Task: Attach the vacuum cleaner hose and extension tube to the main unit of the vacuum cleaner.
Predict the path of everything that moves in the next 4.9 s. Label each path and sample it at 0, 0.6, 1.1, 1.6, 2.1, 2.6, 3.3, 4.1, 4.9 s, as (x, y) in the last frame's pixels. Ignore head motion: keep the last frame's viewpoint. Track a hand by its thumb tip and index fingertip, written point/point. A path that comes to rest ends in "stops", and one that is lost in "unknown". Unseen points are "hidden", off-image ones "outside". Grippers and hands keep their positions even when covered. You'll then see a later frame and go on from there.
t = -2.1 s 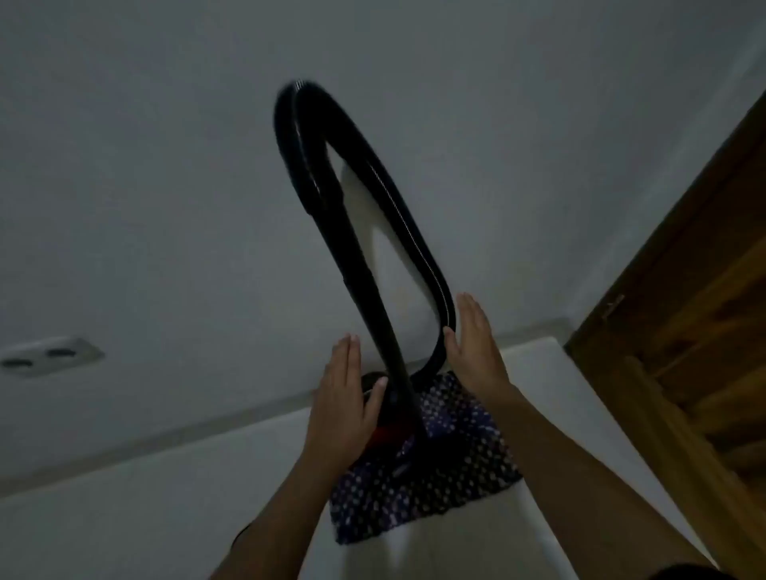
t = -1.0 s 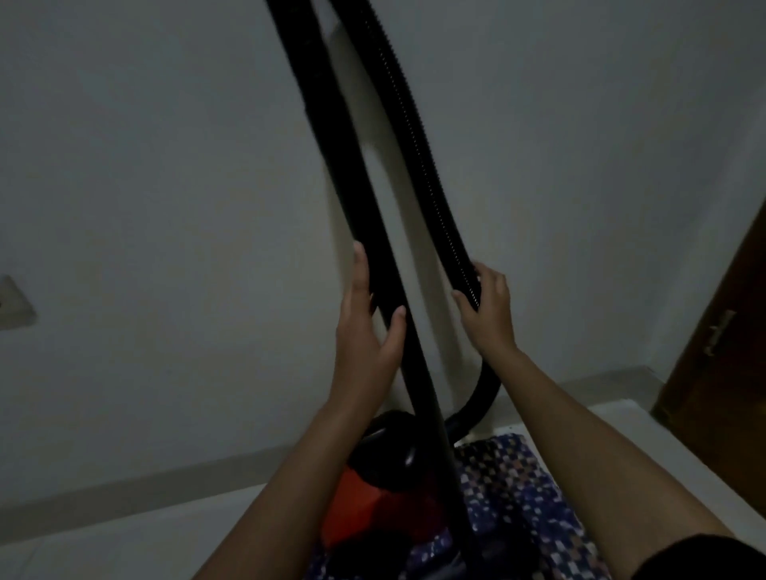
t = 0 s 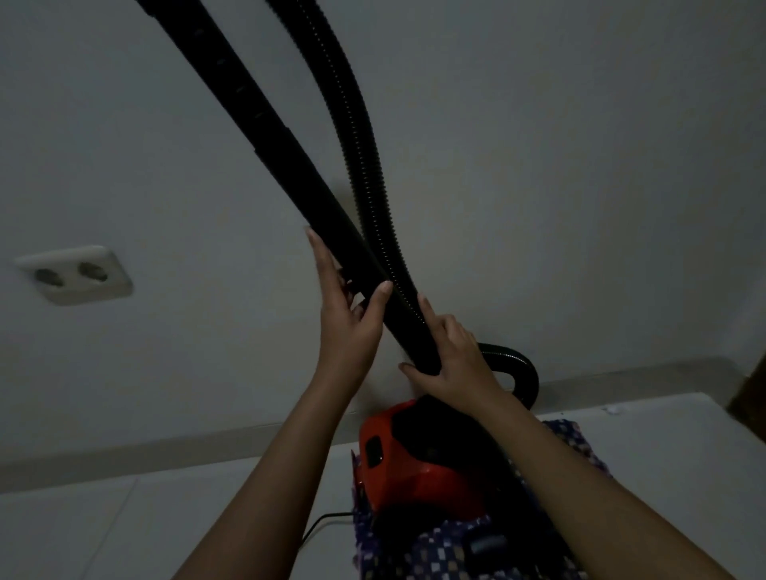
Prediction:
red and black vacuum cleaner body: (419, 464) (419, 464) (419, 464) (436, 460) (379, 515) (54, 535) hidden outside outside
black extension tube with floor nozzle: (373, 281) (405, 323) (412, 336) (427, 349) (406, 237) hidden hidden hidden outside
black ribbed vacuum hose: (369, 191) (370, 227) (365, 237) (370, 268) (335, 117) outside hidden hidden outside
left hand: (387, 279)/(311, 224) (413, 322)/(338, 299) (410, 352)/(376, 322) (440, 418)/(449, 388) (394, 441)/(424, 398) (126, 384)/(284, 290) unknown
right hand: (403, 367)/(427, 293) (449, 376)/(453, 306) (450, 378)/(453, 314) (454, 378)/(451, 317) (432, 278)/(447, 191) unknown

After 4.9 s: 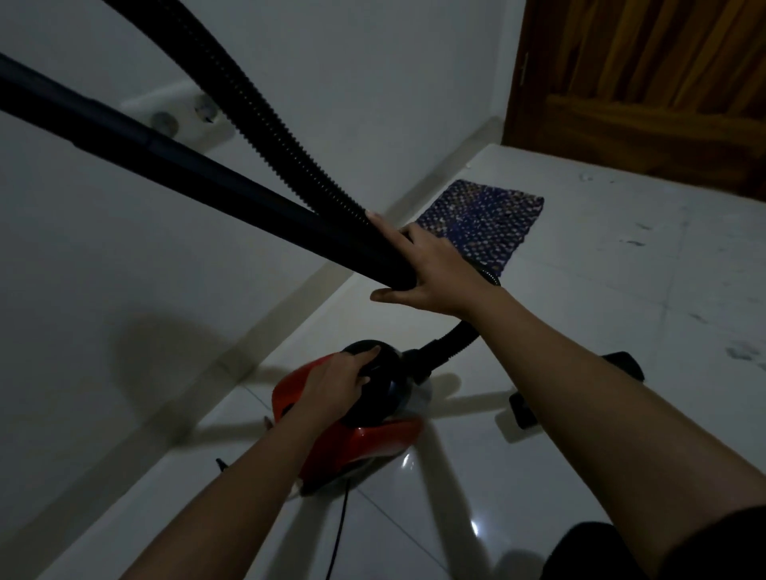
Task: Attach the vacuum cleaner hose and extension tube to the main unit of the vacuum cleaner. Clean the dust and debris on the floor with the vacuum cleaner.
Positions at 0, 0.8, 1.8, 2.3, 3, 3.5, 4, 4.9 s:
red and black vacuum cleaner body: (353, 413) (362, 433) (362, 431) (356, 434) stops
black extension tube with floor nozzle: (359, 254) (353, 279) (331, 292) (324, 291) (308, 291) (329, 277) (324, 340) (467, 436)
black ribbed vacuum hose: (269, 138) (286, 180) (275, 232) (241, 198) (188, 149) (263, 158) (285, 147) (244, 284)
left hand: (365, 373)/(378, 337) (367, 383)/(369, 350) (306, 429)/(287, 421) (292, 402)/(271, 395) (271, 296)/(294, 255) (300, 265)/(318, 238) (263, 319)/(326, 287) (447, 486)/(460, 433)
right hand: (371, 293)/(371, 207) (358, 313)/(366, 238) (337, 319)/(339, 253) (333, 324)/(332, 252) (346, 326)/(341, 255) (356, 311)/(358, 266) (362, 365)/(365, 334) (480, 403)/(516, 406)

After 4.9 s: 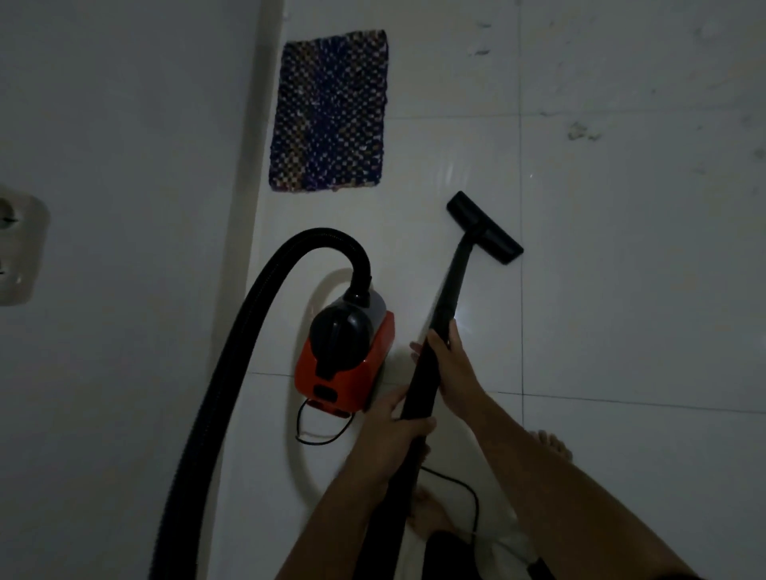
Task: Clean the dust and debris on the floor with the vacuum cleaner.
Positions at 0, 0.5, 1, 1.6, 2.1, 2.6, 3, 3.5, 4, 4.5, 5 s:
black extension tube with floor nozzle: (427, 371) (470, 250) (478, 181) (451, 76) outside outside outside outside outside outside outside
black ribbed vacuum hose: (227, 377) (278, 259) (284, 206) (289, 140) (320, 63) (315, 34) (269, 40) (262, 35) outside (281, 8) hidden
left hand: (433, 426)/(425, 388) (490, 292)/(469, 270) (498, 186)/(479, 181) (460, 70)/(452, 72) outside outside outside outside outside outside outside
right hand: (424, 334)/(444, 313) (453, 236)/(459, 216) (460, 162)/(463, 150) (437, 76)/(447, 68) outside outside outside outside outside outside outside

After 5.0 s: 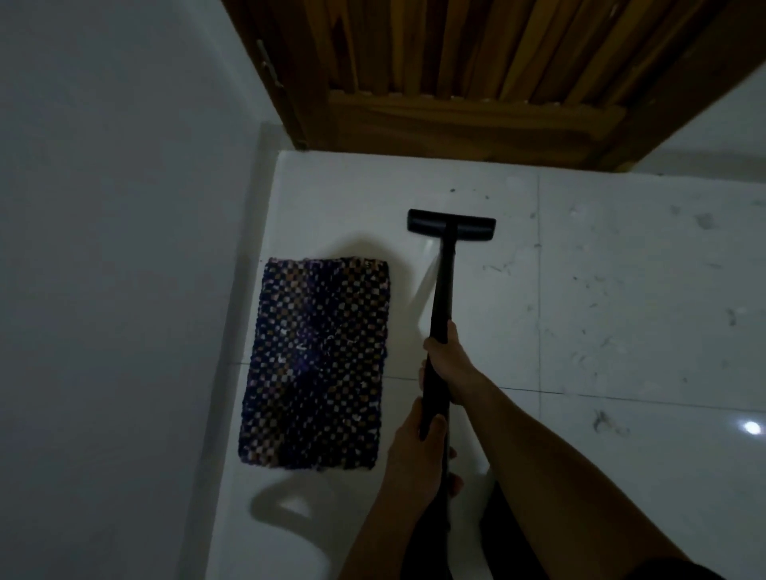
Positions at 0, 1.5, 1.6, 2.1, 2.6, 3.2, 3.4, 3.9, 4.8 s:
black extension tube with floor nozzle: (437, 377) (551, 288) (557, 293) (576, 359) (588, 456) (563, 571) outside outside (655, 427)
left hand: (443, 410)/(452, 403) (589, 304)/(583, 290) (595, 312)/(595, 297) (622, 391)/(607, 368) (645, 511)/(628, 480) outside outside outside (717, 470)/(699, 442)
right hand: (425, 346)/(441, 319) (527, 259)/(542, 238) (533, 265)/(548, 243) (552, 316)/(569, 289) (555, 395)/(570, 361) (528, 491)/(545, 446) (492, 547)/(511, 494) outside/(523, 532) (614, 369)/(628, 339)

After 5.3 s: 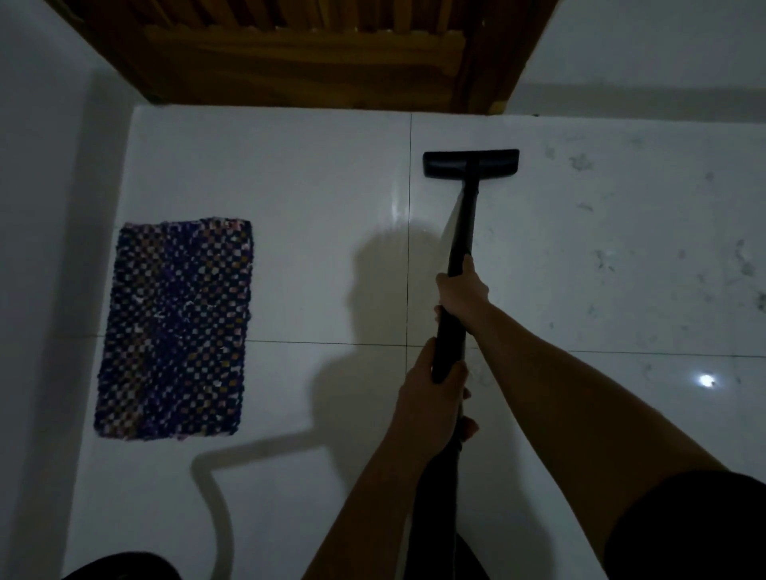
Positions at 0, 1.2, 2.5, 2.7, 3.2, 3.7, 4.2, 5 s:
black extension tube with floor nozzle: (451, 329) (448, 522) outside outside outside outside outside (586, 435)
black ribbed vacuum hose: (126, 566) outside outside outside outside outside outside hidden
left hand: (469, 355)/(472, 344) outside/(465, 565) outside outside outside outside outside (628, 495)/(592, 451)
right hand: (442, 278)/(468, 251) (438, 434)/(471, 395) outside outside outside outside outside/(530, 555) (560, 379)/(587, 345)

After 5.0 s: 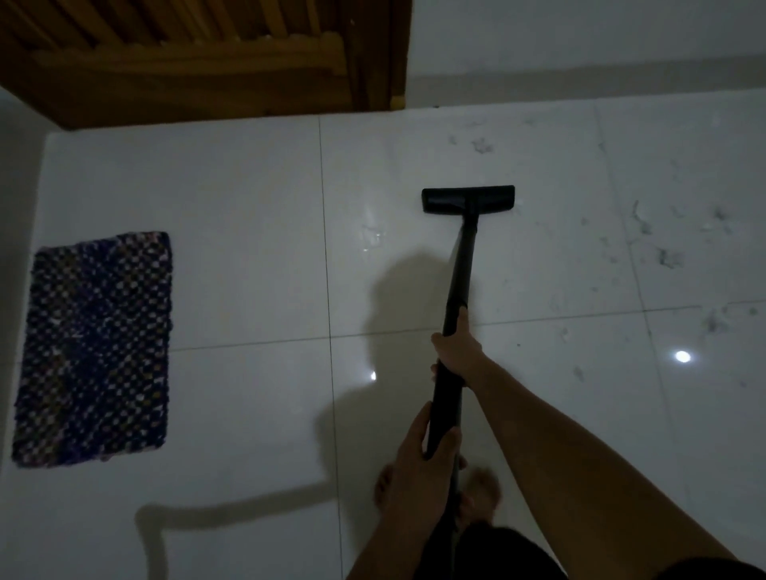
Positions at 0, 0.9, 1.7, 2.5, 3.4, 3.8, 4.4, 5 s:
black extension tube with floor nozzle: (448, 385) (529, 224) (508, 224) (446, 328) outside outside outside outside
black ribbed vacuum hose: hidden hidden hidden (127, 526) outside outside outside outside
left hand: (459, 427)/(440, 395) (557, 218)/(526, 204) (539, 218)/(508, 205) (466, 344)/(445, 314) outside outside outside outside
right hand: (434, 339)/(463, 305) (510, 187)/(531, 162) (489, 188)/(509, 165) (425, 279)/(446, 245) (525, 553)/(549, 492) outside outside outside/(603, 545)

